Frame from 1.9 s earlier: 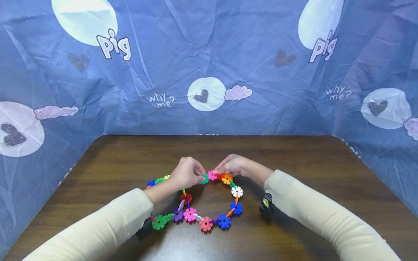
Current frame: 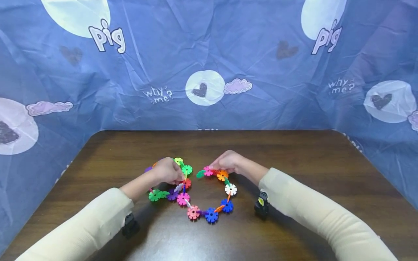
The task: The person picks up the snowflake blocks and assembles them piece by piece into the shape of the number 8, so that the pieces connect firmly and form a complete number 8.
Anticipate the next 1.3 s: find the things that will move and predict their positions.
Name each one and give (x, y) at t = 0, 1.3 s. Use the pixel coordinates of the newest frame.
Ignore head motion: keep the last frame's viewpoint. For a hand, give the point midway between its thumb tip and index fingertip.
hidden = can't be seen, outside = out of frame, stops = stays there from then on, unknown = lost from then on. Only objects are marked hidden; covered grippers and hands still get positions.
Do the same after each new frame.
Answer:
left hand: (184, 177) (192, 177)

